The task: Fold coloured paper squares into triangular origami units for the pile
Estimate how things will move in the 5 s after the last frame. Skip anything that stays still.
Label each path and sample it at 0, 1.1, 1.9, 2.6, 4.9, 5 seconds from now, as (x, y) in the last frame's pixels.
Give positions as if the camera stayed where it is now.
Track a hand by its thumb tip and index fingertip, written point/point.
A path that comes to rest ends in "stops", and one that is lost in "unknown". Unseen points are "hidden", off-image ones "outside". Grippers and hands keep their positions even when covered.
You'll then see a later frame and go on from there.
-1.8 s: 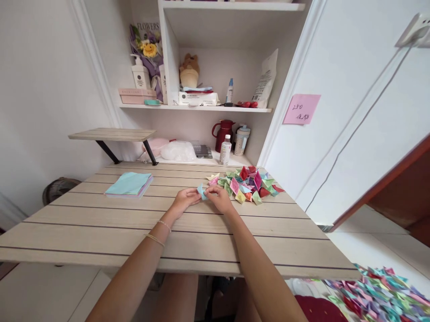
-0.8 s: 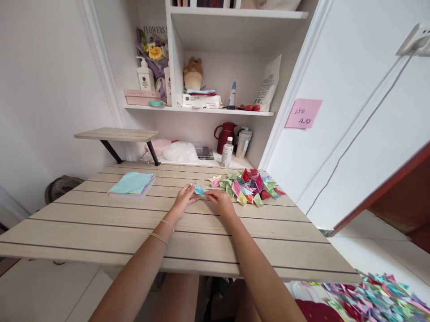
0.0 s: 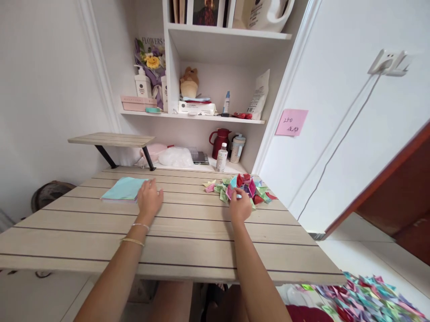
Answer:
light blue paper square: (125, 188) (131, 185) (190, 199) (191, 190) (197, 195) (197, 194)
left hand: (161, 191)/(156, 180) (140, 191)/(139, 194) (181, 200)/(183, 197) (190, 193)/(187, 193) (195, 199)/(197, 199) (195, 199)/(197, 199)
right hand: (237, 193)/(236, 190) (208, 199)/(209, 189) (203, 202)/(200, 199) (201, 205)/(198, 191) unknown

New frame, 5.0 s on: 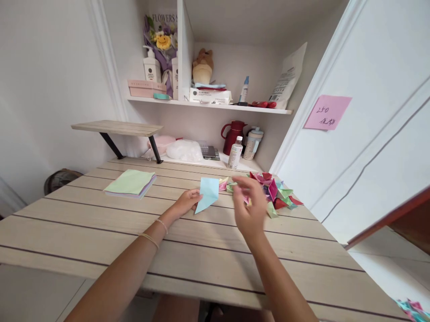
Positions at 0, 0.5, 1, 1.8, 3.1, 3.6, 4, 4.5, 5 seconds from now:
light blue paper square: (208, 192) (212, 200) (209, 198) (206, 201) (211, 190) (206, 195) (205, 198) (209, 204) (209, 200)
right hand: (225, 188)/(229, 178) (220, 192)/(218, 195) (218, 194)/(219, 186) (213, 197)/(212, 192) (215, 199)/(212, 201) (208, 201)/(202, 204) (211, 200)/(205, 192) (216, 201)/(210, 193) (218, 201)/(217, 196)

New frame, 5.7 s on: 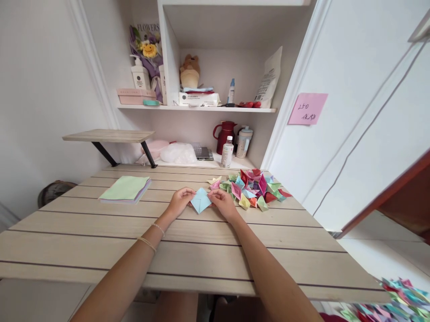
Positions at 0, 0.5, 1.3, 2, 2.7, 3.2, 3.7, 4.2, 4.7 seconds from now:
light blue paper square: (200, 200) (199, 191) (200, 200) (200, 200) (203, 199) (203, 201) (201, 197) (199, 199) (201, 202)
left hand: (196, 196)/(196, 194) (197, 198)/(197, 196) (203, 209)/(200, 198) (201, 205)/(198, 199) (201, 202)/(196, 199) (201, 203)/(198, 201) (203, 201)/(203, 198) (202, 202)/(204, 197) (199, 203)/(198, 198)
right hand: (208, 197)/(208, 195) (204, 200)/(201, 195) (204, 199)/(202, 201) (202, 200)/(201, 198) (205, 196)/(198, 197) (204, 201)/(199, 196) stops

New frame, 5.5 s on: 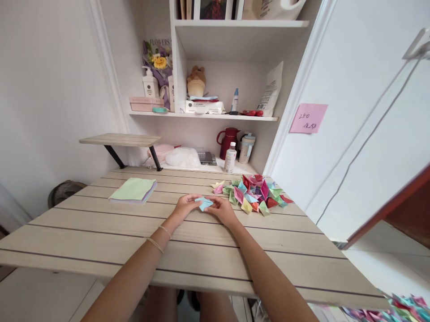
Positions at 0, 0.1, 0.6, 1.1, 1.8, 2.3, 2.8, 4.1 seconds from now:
light blue paper square: (204, 203) (204, 204) (202, 204) (202, 202) (205, 202) (204, 201) (202, 208) (198, 194)
left hand: (203, 204)/(202, 199) (204, 207)/(203, 199) (203, 206)/(202, 202) (205, 205)/(204, 204) (206, 207)/(208, 202) (204, 204)/(202, 199) (203, 204)/(204, 207) (198, 196)/(195, 191)

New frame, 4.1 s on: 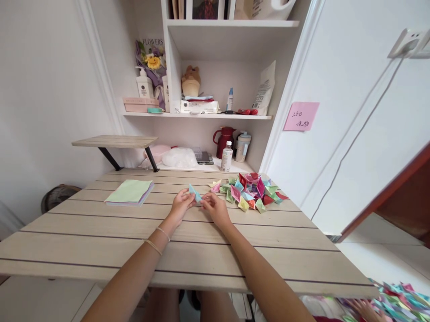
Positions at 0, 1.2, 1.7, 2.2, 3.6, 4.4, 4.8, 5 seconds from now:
light blue paper square: (196, 194) (261, 187) stops
light green paper square: (129, 191) (129, 191) (129, 188) (204, 199) (195, 190) (200, 197) (200, 191) (200, 196)
left hand: (195, 195)/(192, 191) (143, 194)/(144, 198) (144, 192)/(144, 191) (199, 208)/(207, 204) (195, 199)/(194, 199) (198, 203)/(197, 191) (199, 205)/(199, 198) (199, 204)/(199, 200)
right hand: (202, 202)/(202, 199) (257, 189)/(265, 186) (213, 201)/(210, 192) (205, 210)/(201, 196) (204, 205)/(202, 200) (204, 209)/(204, 193) (209, 198)/(209, 203) (208, 199)/(210, 193)

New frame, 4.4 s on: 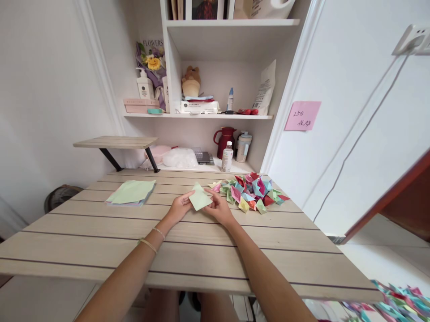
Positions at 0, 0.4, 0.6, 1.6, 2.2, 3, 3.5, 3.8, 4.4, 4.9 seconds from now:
light green paper square: (200, 198) (199, 192) (200, 197) (201, 205) (203, 205) (202, 212) (199, 210) (202, 206) (196, 201) (197, 201)
left hand: (198, 204)/(196, 192) (199, 206)/(198, 199) (199, 205)/(198, 201) (197, 205)/(197, 205) (198, 206)/(198, 205) (198, 204)/(200, 200) stops
right hand: (203, 210)/(204, 194) (208, 199)/(208, 204) (208, 200)/(210, 194) (206, 205)/(207, 209) (207, 203)/(208, 206) (210, 208)/(201, 204) (205, 205)/(205, 205) (208, 201)/(210, 199) (205, 204)/(202, 200) (204, 205)/(201, 201)

